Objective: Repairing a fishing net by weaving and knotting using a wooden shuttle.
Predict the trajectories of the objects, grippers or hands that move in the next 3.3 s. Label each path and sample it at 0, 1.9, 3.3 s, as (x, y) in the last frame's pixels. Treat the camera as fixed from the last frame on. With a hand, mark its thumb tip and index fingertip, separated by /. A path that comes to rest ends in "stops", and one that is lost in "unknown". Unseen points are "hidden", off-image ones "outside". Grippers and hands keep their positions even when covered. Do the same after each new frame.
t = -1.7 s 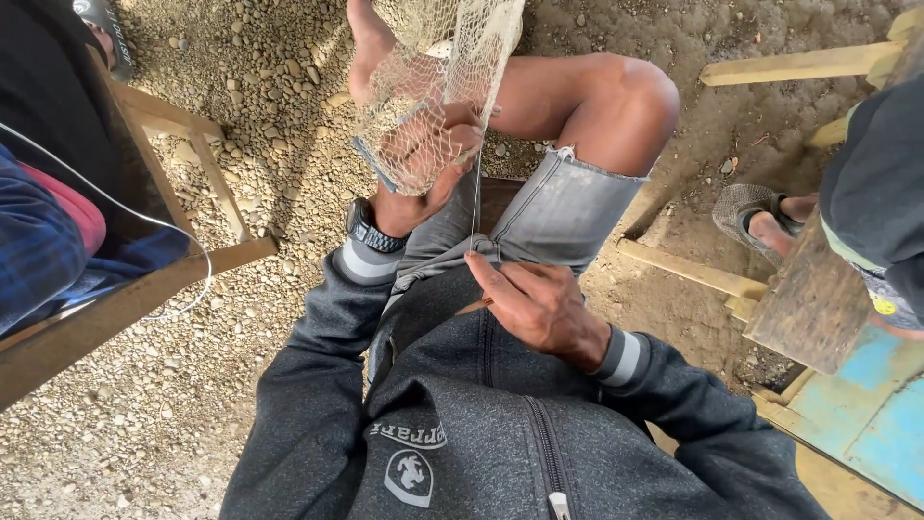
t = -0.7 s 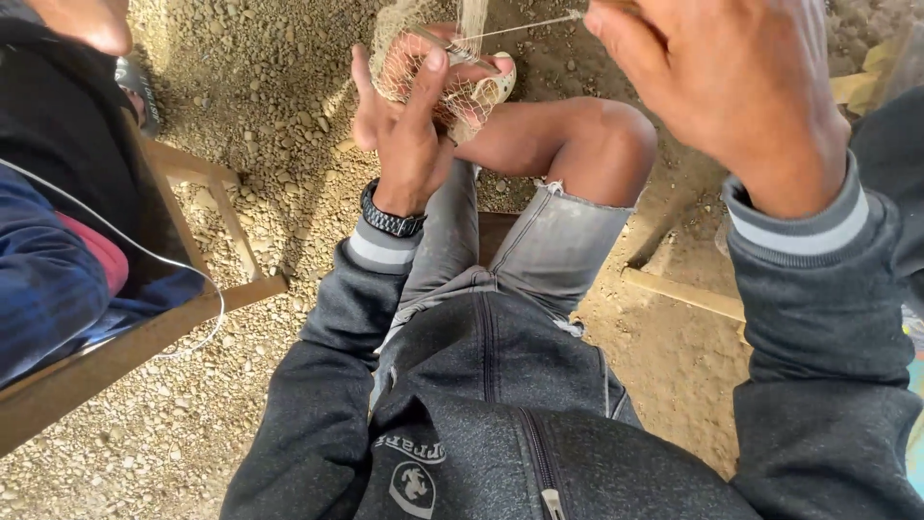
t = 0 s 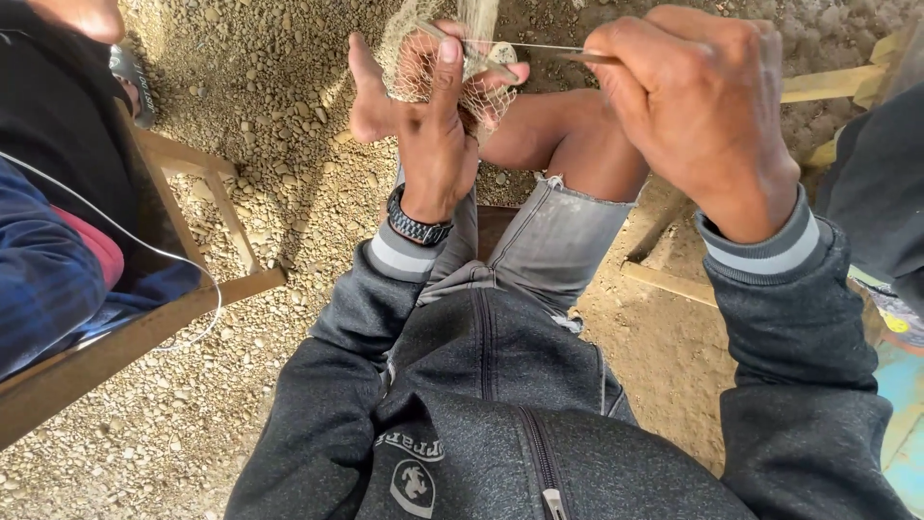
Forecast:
pale mesh fishing net: (450, 61) (478, 91) (450, 73)
wooden netting shuttle: (603, 58) (550, 102) hidden
small flat mesh gauge stick: (469, 51) (514, 131) (472, 87)
left hand: (462, 74)/(434, 25) (509, 143)/(528, 127) (471, 104)/(468, 97)
right hand: (593, 48)/(599, 64) (555, 75)/(582, 110) (325, 289)/(322, 253)

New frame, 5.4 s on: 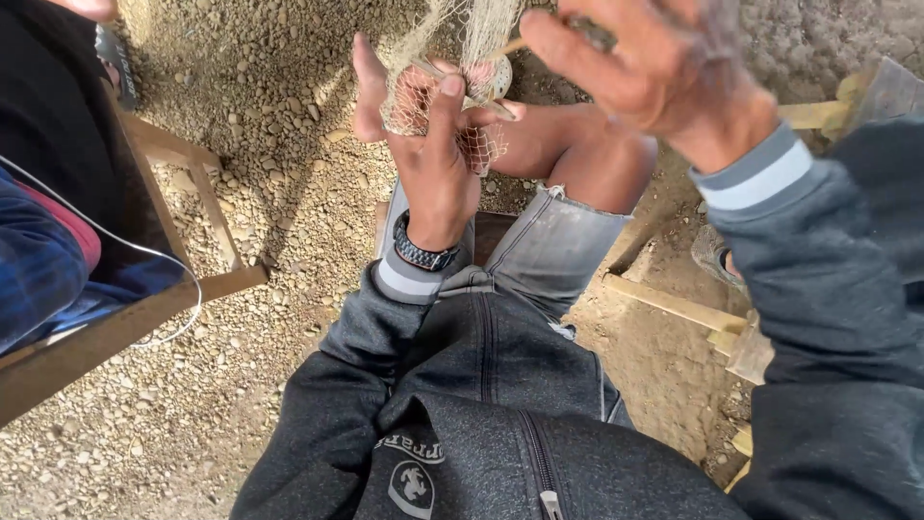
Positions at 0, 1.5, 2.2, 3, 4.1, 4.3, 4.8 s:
pale mesh fishing net: (450, 79) (434, 86) (470, 71) (481, 66) (478, 98) (480, 114) (472, 99)
wooden netting shuttle: hidden (506, 60) (561, 43) (550, 56) (487, 270) (478, 301) (481, 299)
small flat mesh gauge stick: (465, 90) (452, 98) (494, 75) (507, 80) (504, 132) (501, 155) (499, 130)
left hand: (457, 102)/(431, 62) (444, 94)/(461, 114) (484, 71)/(521, 84) (501, 78)/(547, 110) (497, 133)/(498, 136) (496, 161)/(489, 148) (500, 121)/(481, 98)

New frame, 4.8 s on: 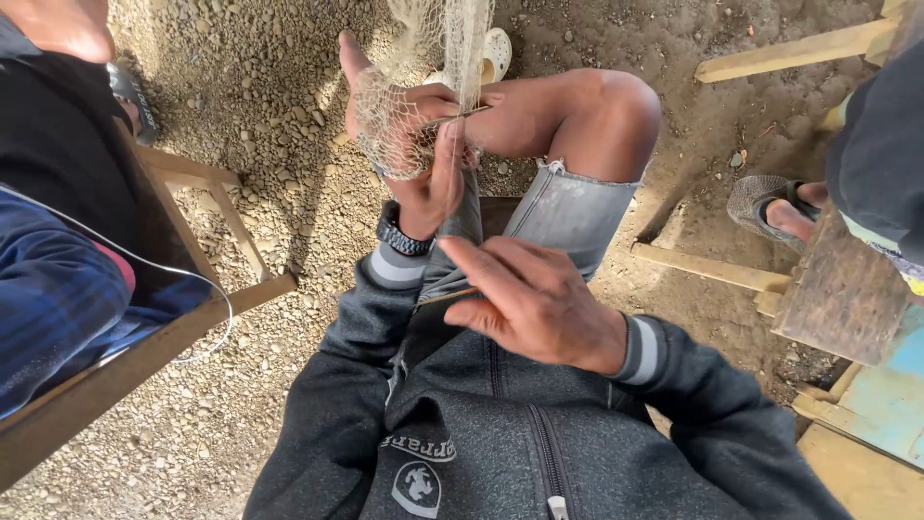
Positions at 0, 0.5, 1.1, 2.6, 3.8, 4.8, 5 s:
pale mesh fishing net: (422, 90) (400, 88) (396, 87) (394, 83) (392, 80) (376, 86) (373, 78)
wooden netting shuttle: (455, 295) (431, 45) (440, 63) (318, 423) (445, 23) (448, 141) (432, 98)
small flat mesh gauge stick: (455, 117) (415, 105) (414, 110) (426, 115) (414, 97) (400, 92) hidden
left hand: (457, 107)/(428, 88) (402, 103)/(320, 49) (400, 105)/(403, 98) (421, 111)/(307, 64) (393, 83)/(316, 49) (400, 92)/(304, 66) (406, 79)/(312, 55)
right hand: (450, 308)/(448, 236) (448, 41)/(451, 30) (438, 86)/(477, 50) (319, 379)/(329, 387) (472, 65)/(471, 37) (436, 116)/(454, 134) (416, 68)/(445, 85)

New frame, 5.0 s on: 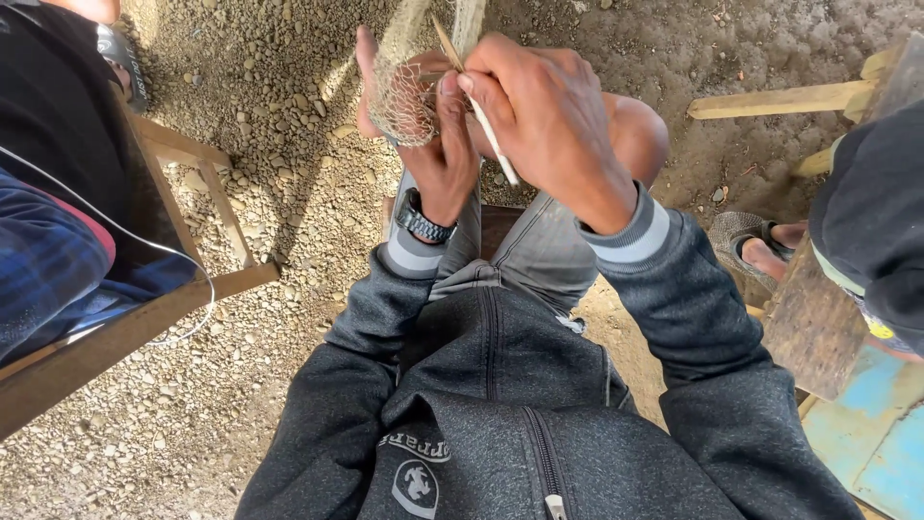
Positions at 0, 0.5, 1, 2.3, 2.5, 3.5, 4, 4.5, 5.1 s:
pale mesh fishing net: (414, 75) (415, 56) (420, 58) (421, 66) (424, 70) (474, 35) (498, 55) (482, 51) (531, 66)
wooden netting shuttle: (475, 101) (476, 87) hidden (586, 58) hidden hidden hidden (610, 71) (586, 193)
small flat mesh gauge stick: hidden hidden hidden (445, 72) (450, 71) (497, 58) (524, 51) (500, 33) (564, 93)
left hand: (448, 80)/(356, 44) (461, 72)/(359, 33) (444, 71)/(372, 25) (451, 80)/(461, 96) (455, 95)/(463, 96) (501, 111)/(490, 64) (519, 54)/(532, 59) (494, 42)/(377, 32) (552, 113)/(564, 86)
right hand: (464, 70)/(490, 90) (462, 32)/(478, 40) outside/(523, 24) (527, 48)/(520, 32) (705, 180)/(666, 138) (427, 158)/(441, 108) unknown

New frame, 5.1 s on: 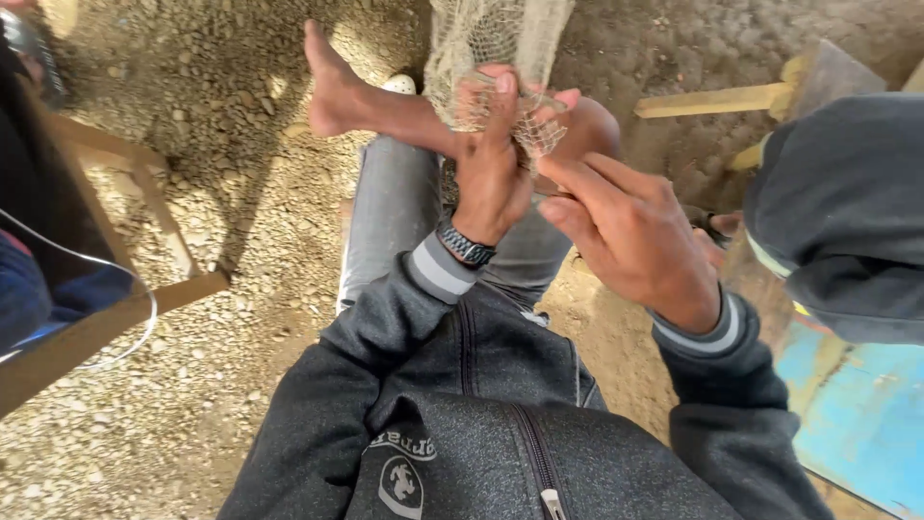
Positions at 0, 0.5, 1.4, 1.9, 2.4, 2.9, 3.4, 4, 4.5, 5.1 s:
pale mesh fishing net: (494, 65) (461, 69) (470, 73) (551, 85) (522, 88) (512, 88) (491, 83) (402, 93) (429, 63) (441, 68)
wooden netting shuttle: (556, 192) (661, 207) (643, 236) (712, 204) (636, 109) (622, 122) (581, 108) (410, 54) (494, 57) (581, 60)
small flat mesh gauge stick: (527, 92) (481, 104) (485, 123) hidden hidden hidden hidden hidden hidden hidden
left hand: (516, 112)/(528, 86) (482, 104)/(489, 104) (477, 124)/(418, 89) (580, 161)/(590, 168) (559, 159)/(578, 160) (554, 165)/(571, 156) (503, 149)/(513, 123) (444, 110)/(462, 147) (430, 73)/(441, 39) (431, 71)/(452, 48)
right hand: (549, 204)/(545, 164) (662, 220)/(650, 203) (668, 221)/(621, 216) (735, 192)/(745, 187) (650, 84)/(667, 111) (655, 92)/(653, 129) (593, 97)/(590, 73) (430, 44)/(420, 22) (764, 0)/outside (523, 96)/(532, 105)

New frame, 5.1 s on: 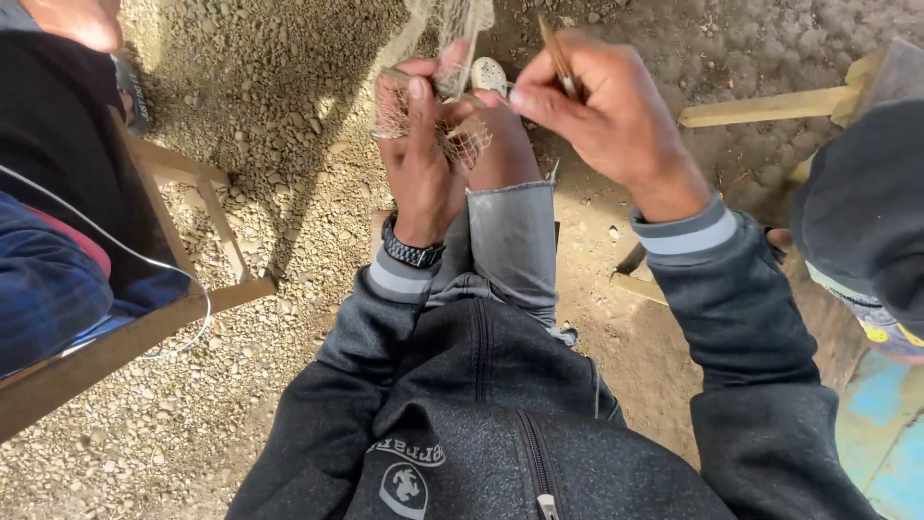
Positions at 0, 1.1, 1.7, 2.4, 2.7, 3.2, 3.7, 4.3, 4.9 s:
pale mesh fishing net: (433, 84) (458, 78) (460, 80) (441, 82) (438, 79) (427, 84) (426, 83) (425, 86) (415, 83)
wooden netting shuttle: (563, 69) (371, 418) (311, 464) (390, 291) (426, 211) (477, 100) (480, 98) (477, 104) (447, 104)
small flat mesh gauge stick: hidden (465, 103) (470, 118) (449, 134) (438, 123) (434, 126) (431, 124) (432, 127) hidden
left hand: (422, 87)/(444, 64) (484, 112)/(417, 79) (464, 139)/(439, 104) (446, 131)/(482, 132) (448, 137)/(459, 120) (435, 141)/(460, 171) (437, 136)/(460, 175) (439, 134)/(456, 140) (390, 129)/(428, 101)
right hand: (508, 106)/(518, 114) (363, 372)/(332, 344) (300, 383)/(259, 361) (426, 389)/(446, 342) (522, 51)/(514, 9) (476, 73)/(521, 97) (484, 80)/(513, 90) (485, 91)/(506, 104) (459, 148)/(452, 134)

